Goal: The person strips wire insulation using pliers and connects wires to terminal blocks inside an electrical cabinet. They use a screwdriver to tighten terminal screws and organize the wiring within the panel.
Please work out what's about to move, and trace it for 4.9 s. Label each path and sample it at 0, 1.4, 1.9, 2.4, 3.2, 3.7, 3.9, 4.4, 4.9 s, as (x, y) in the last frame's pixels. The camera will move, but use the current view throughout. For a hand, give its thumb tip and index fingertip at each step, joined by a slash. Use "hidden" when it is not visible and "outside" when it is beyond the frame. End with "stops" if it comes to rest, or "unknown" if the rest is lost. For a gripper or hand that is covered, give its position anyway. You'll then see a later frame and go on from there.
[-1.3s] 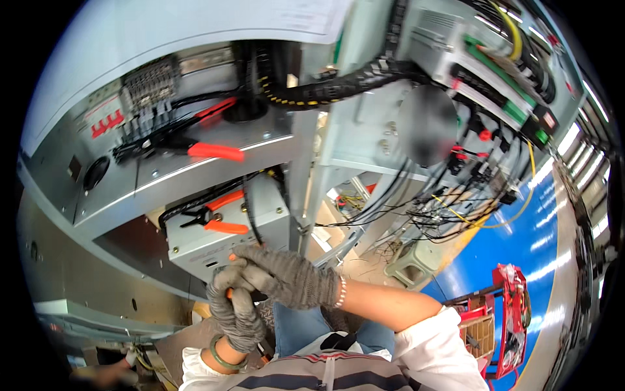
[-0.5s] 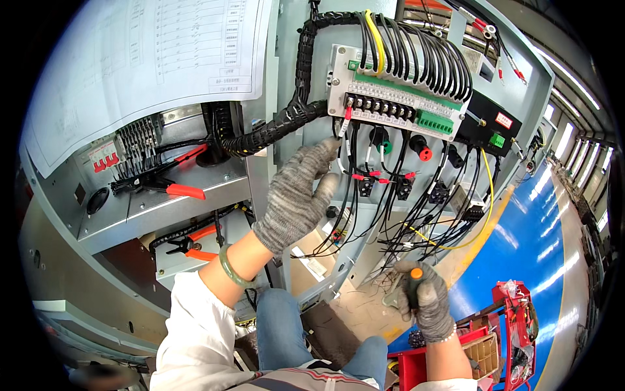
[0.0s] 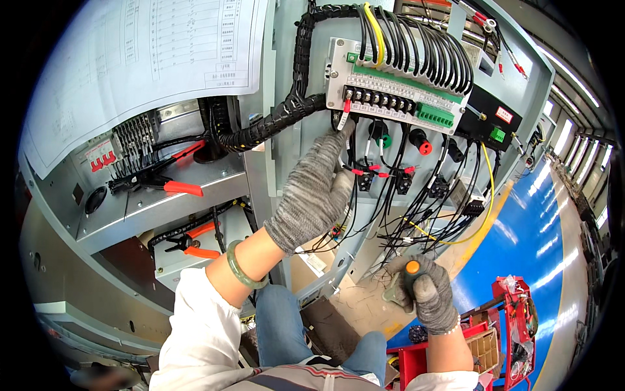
green and orange screwdriver: (412, 278) (407, 158) (442, 154) (393, 179) (389, 186) (390, 180) (389, 175) (395, 133) (413, 111)
black wire with red terminal and white sleeve: (355, 171) (363, 148) (374, 137) (361, 155) (356, 159) (362, 151) (359, 148) (359, 143) (359, 138)
left hand: (343, 170)/(350, 129) (343, 157)/(351, 136) (357, 152)/(358, 138) (353, 159)/(357, 144) (352, 159)/(350, 132) (354, 155)/(358, 140) (352, 154)/(357, 140) (361, 158)/(360, 140) (366, 149)/(361, 137)
right hand: (422, 279)/(391, 268) (389, 167)/(396, 139) (411, 155)/(416, 122) (396, 161)/(380, 146) (396, 171)/(387, 153) (391, 161)/(375, 141) (400, 157)/(374, 137) (373, 155)/(383, 131) (370, 135)/(375, 126)

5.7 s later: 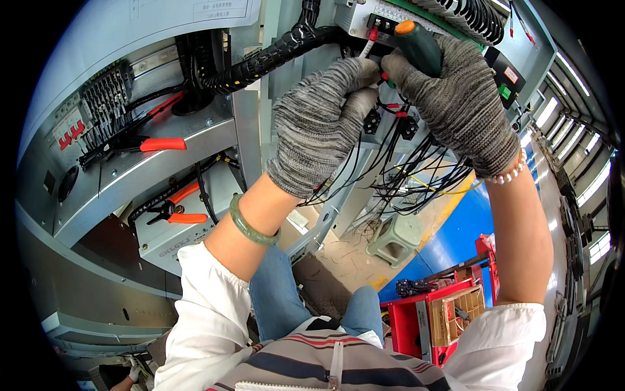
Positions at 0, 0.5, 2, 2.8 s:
green and orange screwdriver: (420, 49) (419, 49) (428, 225) (519, 200)
left hand: (373, 93)/(373, 71) (384, 95)/(373, 70) (369, 73)/(361, 58) (381, 89)/(376, 85)
right hand: (381, 66)/(393, 58) (382, 66)/(393, 57) (400, 241)/(417, 205) (511, 308)/(559, 265)

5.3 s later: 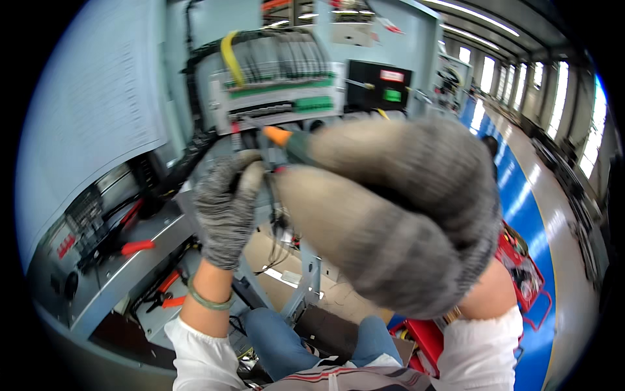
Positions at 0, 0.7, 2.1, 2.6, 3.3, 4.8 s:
green and orange screwdriver: (298, 146) (279, 157) hidden hidden (320, 219) (298, 215)
black wire with red terminal and white sleeve: hidden hidden (215, 153) (217, 153) (248, 141) (243, 122)
left hand: (259, 171)/(255, 156) (245, 164)/(242, 154) (196, 157)/(207, 140) (201, 152)/(205, 135) (205, 136)/(208, 115) (230, 148)/(227, 101)
right hand: (323, 245)/(301, 201) (338, 238)/(358, 167) (231, 167)/(240, 157) (233, 170)/(237, 165) (249, 156)/(254, 152) (240, 138)/(247, 135)

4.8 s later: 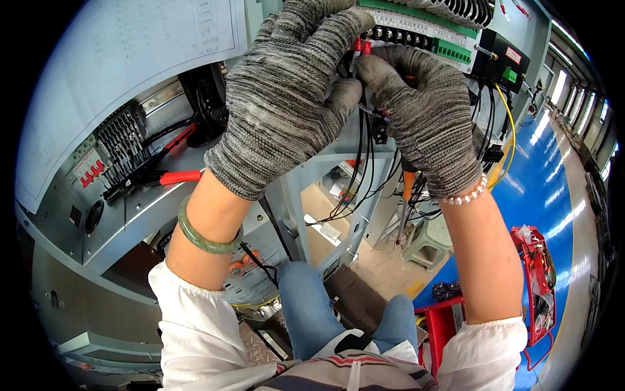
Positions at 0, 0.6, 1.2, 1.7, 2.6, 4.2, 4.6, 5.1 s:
green and orange screwdriver: (409, 176) (411, 178) (387, 173) (453, 199) hidden (432, 191) (423, 189) (408, 180)
black wire with red terminal and white sleeve: hidden hidden hidden (392, 115) (379, 115) (385, 77) (390, 75) (369, 57)
left hand: (353, 72)/(368, 13) (354, 66)/(370, 10) (353, 65)/(367, 15) (360, 75)/(368, 14) (323, 114)/(327, 85) (346, 83)/(351, 26) (353, 79)/(374, 28) (337, 61)/(342, 25)
right hand: (362, 65)/(364, 66) (355, 63)/(365, 66) (355, 59)/(368, 66) (447, 87)/(440, 66) (396, 119)/(395, 105) (386, 90)/(388, 78) (386, 87)/(386, 77) (368, 76)/(373, 63)

